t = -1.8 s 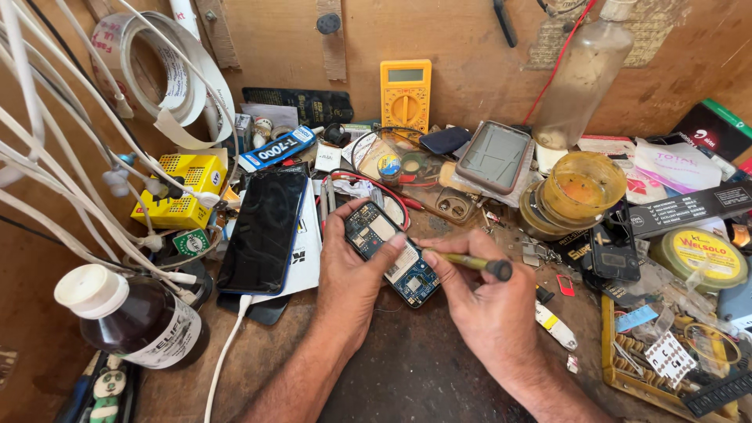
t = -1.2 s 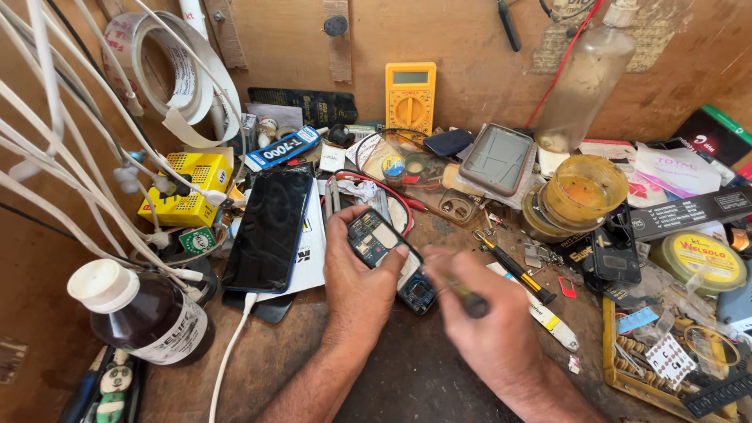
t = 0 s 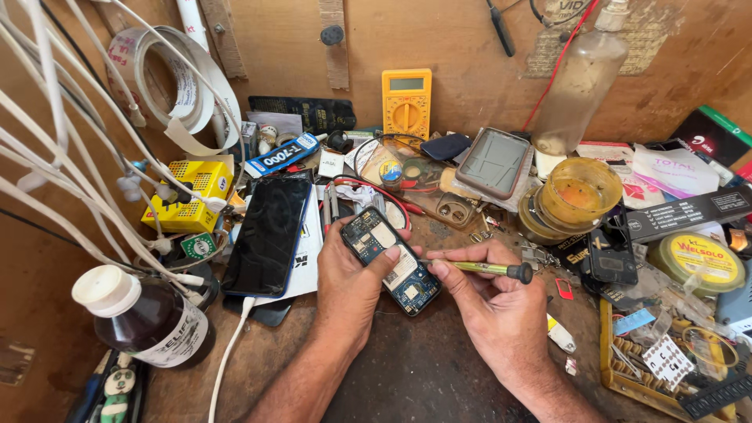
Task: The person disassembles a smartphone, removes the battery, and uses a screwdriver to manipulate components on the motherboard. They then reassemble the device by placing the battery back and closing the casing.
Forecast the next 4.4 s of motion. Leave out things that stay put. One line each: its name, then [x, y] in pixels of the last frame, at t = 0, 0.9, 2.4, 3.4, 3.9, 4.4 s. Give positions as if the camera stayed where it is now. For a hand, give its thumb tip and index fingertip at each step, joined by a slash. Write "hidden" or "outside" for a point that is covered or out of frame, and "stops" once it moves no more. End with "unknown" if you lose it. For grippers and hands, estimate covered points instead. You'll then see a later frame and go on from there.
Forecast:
small phone with exposed blue circuit board: [391, 261] [402, 272] [437, 259] [429, 276] [419, 277] [409, 271]
yellow-green precision screwdriver with black cap: [479, 268] [508, 242] [499, 257] [480, 257] [472, 265] [492, 277]
left hand: [398, 253]/[376, 218] [396, 241]/[393, 232] [419, 266]/[419, 257] [424, 271]/[420, 262] [419, 268]/[409, 244] [415, 257]/[403, 236]
right hand: [440, 269]/[445, 259] [486, 244]/[466, 254] [461, 262]/[463, 251] [444, 272]/[448, 245] [431, 280]/[428, 255] [516, 231]/[478, 243]

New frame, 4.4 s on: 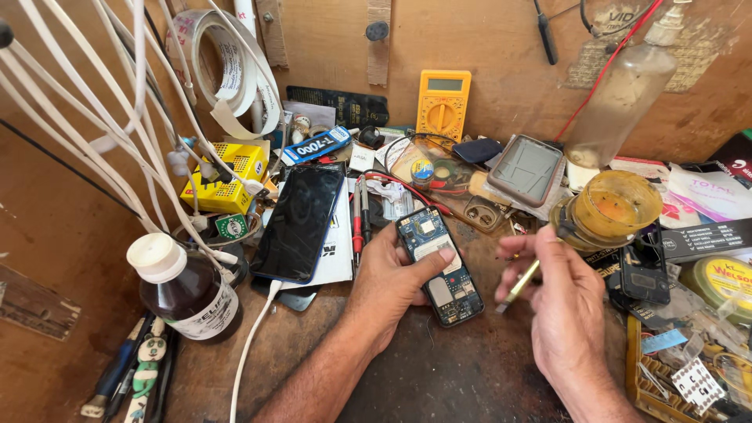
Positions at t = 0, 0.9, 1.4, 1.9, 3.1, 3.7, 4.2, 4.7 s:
yellow-green precision screwdriver with black cap: [523, 281] [507, 268] [485, 282] [464, 301] [529, 266] [511, 280] [511, 271] [471, 299]
right hand: [552, 237]/[510, 246] [483, 264]/[485, 250] [464, 275]/[470, 260] [449, 294]/[458, 278] [501, 264]/[513, 247] [481, 272]/[490, 265] [479, 265]/[485, 255] [452, 287]/[461, 278]

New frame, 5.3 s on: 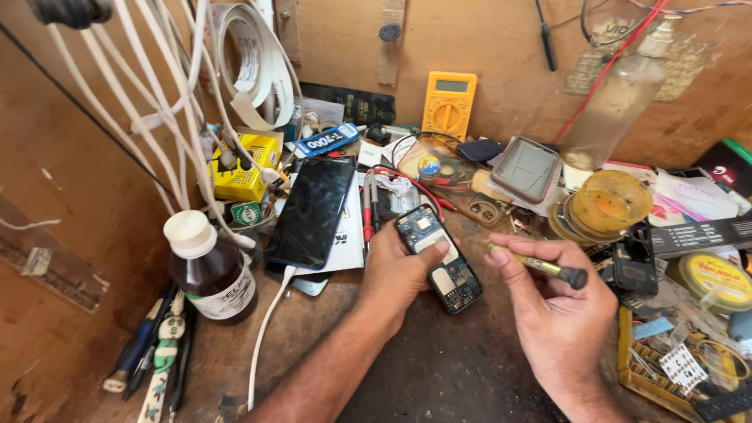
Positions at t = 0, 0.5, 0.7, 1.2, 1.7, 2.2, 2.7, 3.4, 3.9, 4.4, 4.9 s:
yellow-green precision screwdriver with black cap: [532, 262] [514, 270] [508, 272] [485, 294] [537, 269] [523, 270] [495, 286] [474, 284] [512, 276] [517, 277] [512, 252]
right hand: [504, 257]/[511, 246] [484, 267]/[494, 258] [479, 269]/[488, 261] [463, 282]/[468, 270] [509, 260]/[516, 254] [494, 265]/[503, 256] [468, 273]/[474, 271] [462, 271]/[462, 249] [481, 255]/[486, 240] [494, 245]/[487, 248] [507, 260]/[506, 235]

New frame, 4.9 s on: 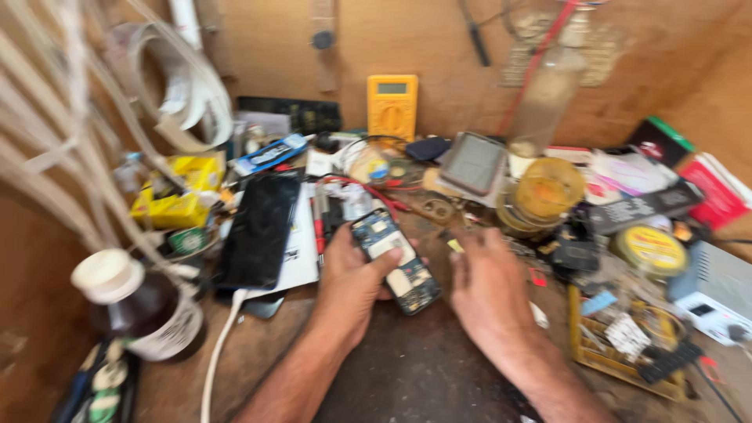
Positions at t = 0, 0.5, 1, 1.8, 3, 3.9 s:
small phone with exposed blue circuit board: [395, 261] [396, 263] [395, 263] [396, 264] [395, 262] [411, 261]
yellow-green precision screwdriver with black cap: [461, 251] [466, 281] stops
black plastic phone back casing: [576, 244] [576, 244] [589, 243] [625, 195] hidden [464, 223]
left hand: [399, 251]/[384, 224] [399, 252]/[387, 220] [400, 253]/[385, 221] [399, 252]/[385, 223] [376, 238]/[383, 227] [396, 245]/[407, 237]
right hand: [460, 259]/[457, 234] [556, 233]/[594, 212] [561, 247]/[606, 233] [619, 219]/[636, 213] [460, 243]/[458, 226] [481, 267]/[489, 222]

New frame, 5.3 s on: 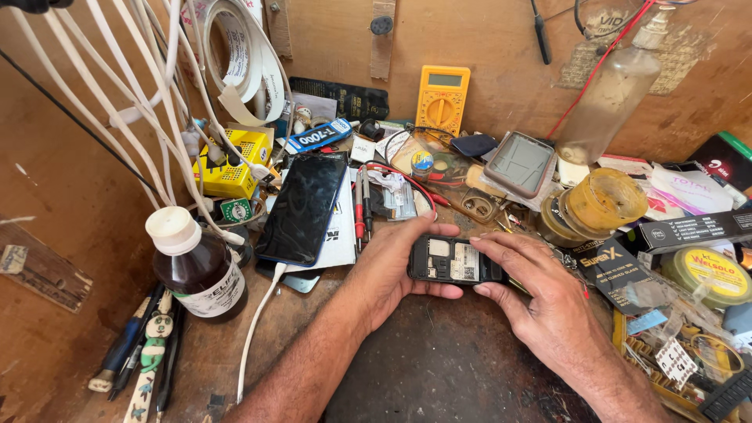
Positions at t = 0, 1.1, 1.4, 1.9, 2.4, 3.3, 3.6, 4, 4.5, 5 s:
small phone with exposed blue circuit board: [456, 262] [455, 259] [459, 251] [463, 245] [464, 252] [466, 242] [471, 246] [481, 246] [479, 252] [484, 253]
black plastic phone back casing: [456, 260] [455, 257] [459, 250] [463, 244] [464, 252] [466, 242] [471, 246] [481, 248] stops
left hand: [428, 215]/[455, 234] [430, 217]/[453, 232] [436, 232]/[454, 227] [447, 226]/[459, 221] [446, 228]/[459, 231] [447, 251]/[454, 224] [453, 259]/[468, 227] [466, 237]/[481, 231] [462, 260]/[476, 231] [467, 279]/[466, 257]
right hand: [478, 292]/[477, 244] [480, 286]/[477, 240] [488, 272]/[500, 225] [507, 236]/[502, 221] [500, 246]/[499, 227] [500, 251]/[509, 208] [512, 241]/[504, 217] [531, 230]/[509, 226] [520, 237]/[511, 228] [519, 241]/[522, 213]

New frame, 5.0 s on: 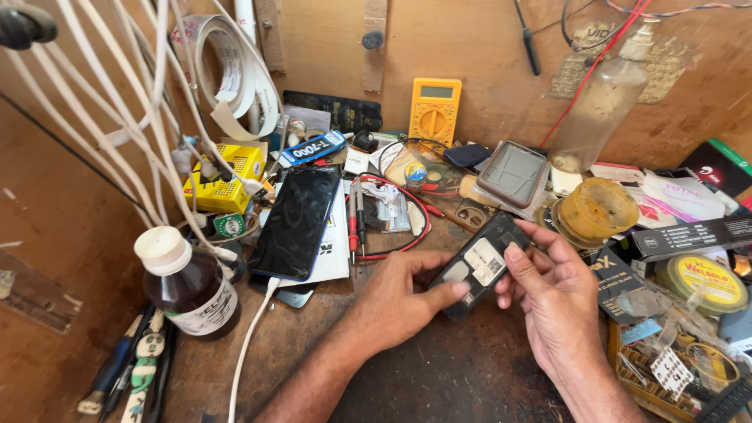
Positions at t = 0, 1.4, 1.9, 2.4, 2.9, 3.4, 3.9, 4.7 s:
small phone with exposed blue circuit board: [478, 264] [447, 238] [461, 244] [476, 246] [528, 225] [530, 232] [545, 226] [712, 195]
black plastic phone back casing: [478, 264] [447, 238] [461, 244] [476, 246] [528, 225] [530, 232] [545, 226] [712, 195]
left hand: [461, 291]/[460, 268] [441, 251]/[430, 230] [452, 244]/[440, 214] [460, 248]/[447, 220] [485, 262]/[462, 210] [488, 271]/[466, 220] [510, 261]/[487, 203] [606, 242]/[568, 172]
right hand: [513, 252]/[515, 224] [461, 280]/[464, 242] [466, 273]/[470, 239] [462, 274]/[479, 242] [510, 254]/[538, 220] [513, 260]/[541, 226] [527, 253]/[565, 215] [686, 209]/outside

